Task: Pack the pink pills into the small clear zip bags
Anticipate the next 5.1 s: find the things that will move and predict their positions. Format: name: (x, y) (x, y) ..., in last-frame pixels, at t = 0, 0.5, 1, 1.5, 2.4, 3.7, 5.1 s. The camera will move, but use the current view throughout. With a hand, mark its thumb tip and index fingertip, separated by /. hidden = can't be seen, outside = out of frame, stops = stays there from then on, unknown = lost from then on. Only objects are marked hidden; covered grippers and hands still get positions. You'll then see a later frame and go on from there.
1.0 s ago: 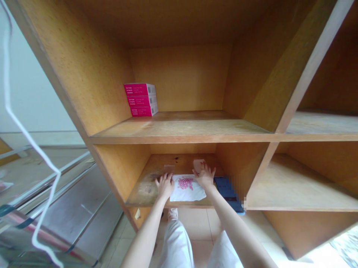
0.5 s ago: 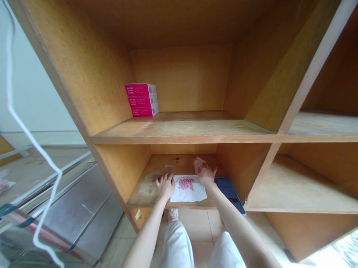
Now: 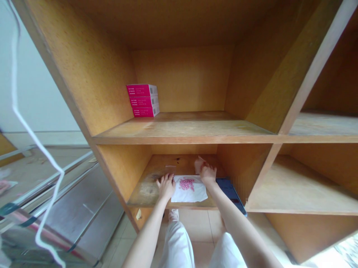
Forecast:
small clear zip bag: (199, 165) (191, 164) (180, 175) (180, 180) (178, 180) (176, 184) (173, 181)
left hand: (173, 180)/(174, 174) (173, 176)/(172, 171) (175, 176)/(175, 175) (177, 178)/(178, 183) (177, 179)/(178, 182) (176, 190)/(181, 174) (176, 181)/(175, 176)
right hand: (203, 167)/(203, 163) (201, 168)/(196, 165) (186, 183)/(183, 179) (185, 182)/(179, 183) (180, 181)/(177, 183) (175, 185)/(173, 183) (198, 184)/(195, 186)

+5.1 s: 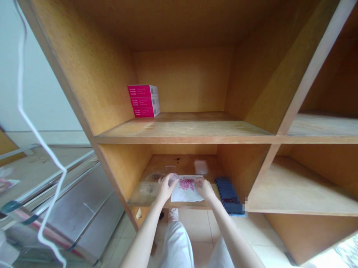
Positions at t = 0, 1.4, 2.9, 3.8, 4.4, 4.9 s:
right hand: (197, 184)/(195, 185) (183, 182)/(181, 185) (195, 188)/(194, 189) (176, 179)/(174, 182) (190, 181)/(190, 185) (194, 187)/(193, 188)

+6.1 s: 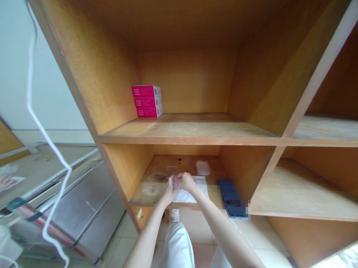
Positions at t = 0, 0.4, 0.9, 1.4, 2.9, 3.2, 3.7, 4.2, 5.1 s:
right hand: (178, 179)/(176, 182) (177, 180)/(177, 186) (195, 185)/(195, 186) (196, 186)/(195, 188) (196, 185)/(194, 187) (196, 186)/(193, 188) (194, 184)/(192, 186) (179, 184)/(176, 186) (196, 185)/(194, 187)

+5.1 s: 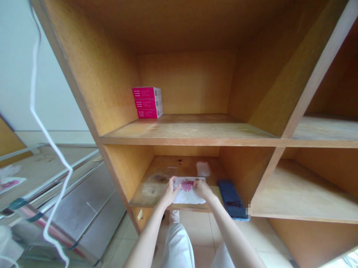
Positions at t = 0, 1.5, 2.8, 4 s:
right hand: (196, 186)/(194, 188) (200, 185)/(196, 186) (195, 184)/(192, 185) (182, 184)/(178, 183)

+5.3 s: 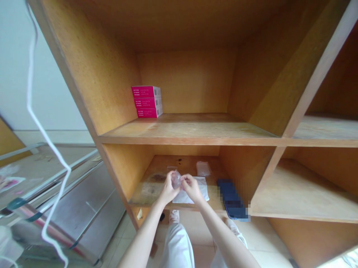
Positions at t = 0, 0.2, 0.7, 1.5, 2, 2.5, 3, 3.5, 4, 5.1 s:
small clear zip bag: (177, 180) (179, 179) (180, 189) (180, 192) (182, 194) (183, 195) (183, 197) (183, 198) (183, 198) (184, 195)
left hand: (181, 185)/(175, 172) (182, 184)/(177, 172) (178, 179)/(179, 182) (177, 183)/(177, 185) (178, 185)/(178, 186) (180, 186)/(180, 188) (182, 188)/(183, 190) (182, 189)/(183, 191) (183, 189)/(184, 191) (179, 185)/(182, 187)
right hand: (182, 180)/(181, 181) (186, 178)/(185, 179) (188, 181)/(188, 179) (189, 183)/(188, 188) (189, 184)/(189, 188) (187, 185)/(186, 187) (186, 188)/(185, 189) (185, 189)/(185, 190) (184, 189)/(184, 190) (188, 184)/(187, 188)

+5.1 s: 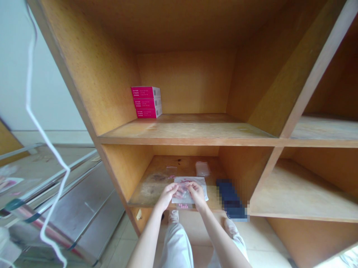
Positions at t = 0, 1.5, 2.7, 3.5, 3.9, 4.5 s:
small clear zip bag: (183, 195) (184, 191) (172, 170) stops
left hand: (179, 185)/(181, 187) (179, 186)/(178, 187) (167, 167)/(168, 166) (168, 169)/(168, 168) (165, 170)/(166, 170) (168, 179)/(169, 178)
right hand: (187, 185)/(187, 188) (190, 182)/(189, 185) (191, 183)/(189, 184) (191, 183)/(189, 184) (191, 184)/(189, 184) (199, 170)/(200, 164)

